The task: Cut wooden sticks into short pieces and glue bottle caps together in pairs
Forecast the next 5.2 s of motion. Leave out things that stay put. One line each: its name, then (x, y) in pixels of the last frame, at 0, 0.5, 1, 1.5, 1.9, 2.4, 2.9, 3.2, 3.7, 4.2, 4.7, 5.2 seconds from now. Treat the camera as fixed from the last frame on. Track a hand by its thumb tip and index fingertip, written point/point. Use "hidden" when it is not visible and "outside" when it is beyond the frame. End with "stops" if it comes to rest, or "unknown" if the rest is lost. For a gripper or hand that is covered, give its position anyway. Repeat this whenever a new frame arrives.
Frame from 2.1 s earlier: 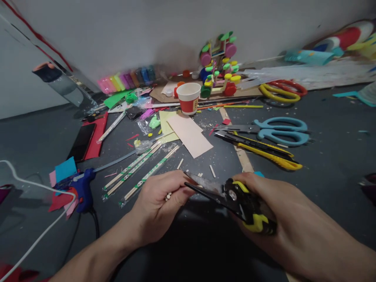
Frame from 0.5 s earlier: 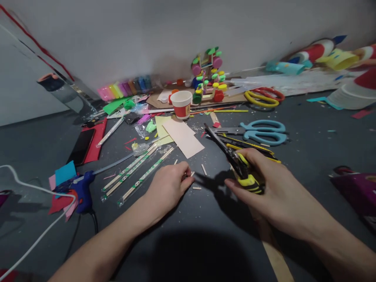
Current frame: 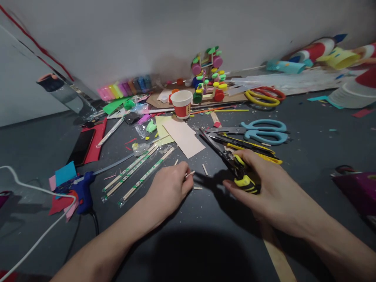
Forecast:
black and yellow snips: (233, 165) (223, 183) (223, 189) (224, 192) (224, 190) (226, 193) (226, 185) (223, 188) (220, 190) (222, 191) (232, 177) (235, 171)
bunch of short wooden stick pieces: hidden (166, 176) (164, 180) (163, 183) (162, 182) (163, 183) (160, 172) (159, 170) (166, 174) (168, 175) (172, 184) (173, 178)
short wooden stick piece: (190, 174) (187, 174) (188, 175) hidden hidden hidden (183, 168) (182, 171) (182, 175) (180, 177) (177, 179) hidden
left hand: (190, 174)/(190, 179) (187, 167)/(189, 177) (189, 175)/(189, 181) (190, 178)/(188, 186) (189, 176)/(188, 182) (189, 177)/(188, 187) (184, 165)/(184, 172) (181, 163)/(176, 171) (185, 166)/(177, 180) (188, 168)/(178, 185) (183, 166)/(181, 172) (191, 178)/(191, 180)
right hand: (223, 177)/(225, 164) (222, 194)/(221, 186) (226, 202)/(224, 196) (229, 199)/(227, 198) (225, 202)/(225, 198) (228, 200)/(230, 202) (221, 194)/(227, 192) (222, 193)/(221, 187) (223, 193)/(220, 187) (226, 194)/(226, 194) (224, 184)/(223, 174) (227, 180)/(225, 167)

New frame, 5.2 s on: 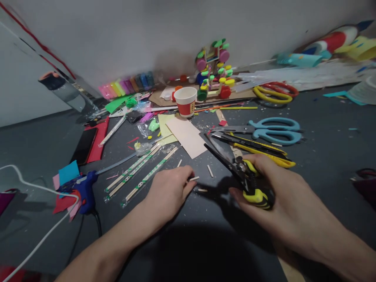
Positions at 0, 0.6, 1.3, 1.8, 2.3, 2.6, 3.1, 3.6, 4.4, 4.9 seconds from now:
black and yellow snips: (244, 175) (231, 181) (229, 191) (231, 194) (232, 196) (234, 196) (237, 185) (227, 192) (227, 193) (229, 196)
bunch of short wooden stick pieces: (176, 182) (177, 175) (170, 177) (172, 180) (171, 180) (171, 183) (171, 178) (169, 177) (175, 194) (173, 199)
short wooden stick piece: (194, 179) (197, 175) (195, 179) hidden hidden hidden (188, 172) (186, 176) (189, 180) hidden
left hand: (196, 180)/(195, 182) (203, 174)/(198, 177) (197, 178)/(196, 182) (199, 181)/(196, 190) (198, 178)/(191, 184) (200, 180)/(196, 186) (194, 170)/(192, 177) (187, 167)/(182, 181) (194, 172)/(175, 195) (193, 173)/(173, 198)
right hand: (235, 184)/(232, 170) (231, 191)/(228, 180) (227, 199)/(230, 195) (236, 200)/(236, 200) (235, 203)/(238, 202) (235, 200)/(242, 203) (229, 194)/(231, 189) (230, 193)/(224, 185) (234, 193)/(226, 185) (233, 195)/(230, 192)

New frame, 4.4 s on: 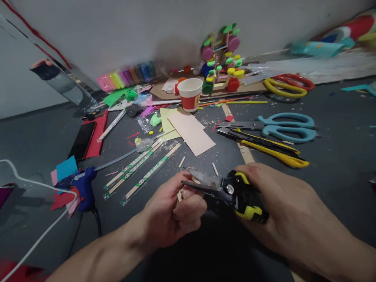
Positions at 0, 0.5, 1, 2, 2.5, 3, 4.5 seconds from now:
black and yellow snips: (236, 194) (238, 198) (246, 188) (264, 168) (268, 161) (246, 183) (235, 201)
bunch of short wooden stick pieces: (179, 196) (177, 201) (177, 201) hidden hidden hidden (166, 185)
short wooden stick piece: (215, 168) (215, 168) (215, 168) (215, 168) (218, 173) (208, 186) (196, 187)
left hand: (201, 171)/(179, 196) (199, 172)/(177, 200) (198, 174)/(179, 199) (200, 151)/(197, 174) (213, 174)/(216, 182) (214, 177)/(207, 182) (200, 189)/(191, 187)
right hand: (243, 194)/(234, 186) (243, 197)/(239, 193) unknown

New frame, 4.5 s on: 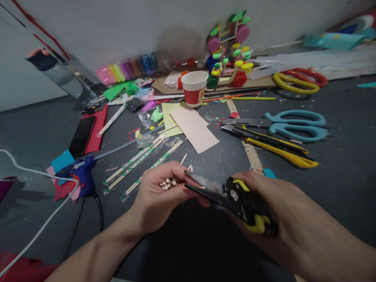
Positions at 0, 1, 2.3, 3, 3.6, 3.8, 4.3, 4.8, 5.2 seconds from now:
black and yellow snips: (240, 201) (243, 198) (246, 203) (244, 197) (240, 198) (242, 198) (246, 197) (243, 197) (251, 189)
bunch of short wooden stick pieces: (168, 184) (174, 185) (172, 184) (167, 172) (174, 178) (174, 178) (172, 178) (171, 176) (174, 170)
short wooden stick piece: (201, 187) (197, 195) hidden hidden hidden hidden (200, 186) (197, 181) (195, 178)
left hand: (204, 189)/(196, 187) (201, 182)/(200, 193) (201, 188)/(206, 205) (192, 165)/(189, 176) (199, 180)/(192, 182) (201, 184)/(193, 184) (200, 177)/(192, 185) (199, 174)/(190, 181) (193, 169)/(189, 179)
right hand: (239, 211)/(239, 205) (237, 202)/(235, 191) (247, 208)/(250, 206) (236, 201)/(234, 188) (240, 201)/(236, 192) (236, 203)/(235, 194) (242, 200)/(239, 192) (243, 199)/(247, 199) (243, 195)/(243, 187)

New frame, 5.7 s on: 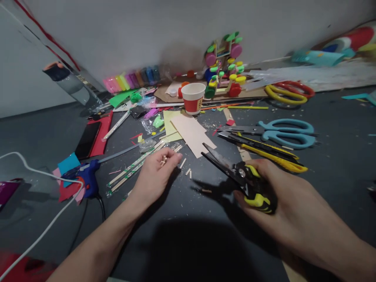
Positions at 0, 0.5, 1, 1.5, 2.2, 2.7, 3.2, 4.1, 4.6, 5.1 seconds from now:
black and yellow snips: (246, 181) (240, 182) (238, 181) (226, 187) (233, 197) (238, 198) (236, 202) (240, 190) (234, 195) (235, 199)
bunch of short wooden stick pieces: (164, 161) (173, 163) (173, 165) (173, 168) (174, 174) (173, 176) (173, 176) (171, 169) (171, 177) (171, 180)
short wooden stick piece: (183, 163) (183, 163) (179, 161) (189, 170) hidden hidden hidden (187, 176) (194, 175) (193, 178)
left hand: (184, 154)/(179, 165) (183, 164)/(181, 169) (177, 163)/(177, 166) (192, 169)/(189, 172) (199, 173)/(192, 182) (199, 178)/(194, 184) (196, 177)/(194, 186) (192, 166)/(190, 175) (200, 180)/(192, 178) (200, 185)/(192, 183)
right hand: (237, 189)/(239, 179) (235, 189)/(236, 179) (234, 189)/(236, 180) (233, 197)/(228, 187) (228, 200)/(226, 191) (235, 202)/(235, 198) (234, 210)/(241, 210) (229, 196)/(231, 187) (228, 199)/(229, 189) (233, 206)/(235, 203)

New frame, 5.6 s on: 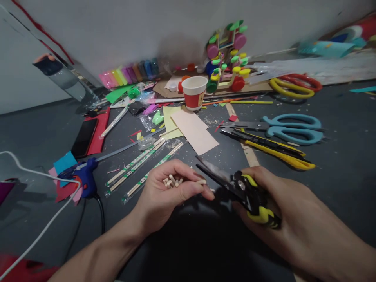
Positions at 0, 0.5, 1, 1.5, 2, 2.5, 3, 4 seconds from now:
black and yellow snips: (247, 193) (253, 187) (253, 180) (246, 187) (240, 196) (240, 198) (244, 188) (238, 190)
bunch of short wooden stick pieces: (172, 182) (171, 176) (178, 178) (185, 180) (175, 175) (177, 176) (173, 176) (173, 171)
short wooden stick piece: (201, 183) (192, 169) hidden hidden hidden hidden hidden hidden
short wooden stick piece: (210, 189) (210, 189) (211, 190) (209, 185) (204, 180) (204, 179) (204, 178) (196, 174)
left hand: (206, 184)/(199, 182) (196, 170)/(201, 167) (209, 194)/(212, 193) (213, 183)/(209, 185) (206, 183)/(196, 179) (205, 181)/(192, 181) (207, 180)/(205, 178) (197, 165)/(191, 177)
right hand: (239, 199)/(237, 192) (244, 192)/(246, 189) (242, 188)/(243, 173) (244, 199)/(242, 187) (241, 202)/(234, 188) (243, 204)/(241, 199) (238, 194)/(239, 188) (239, 194)/(235, 186)

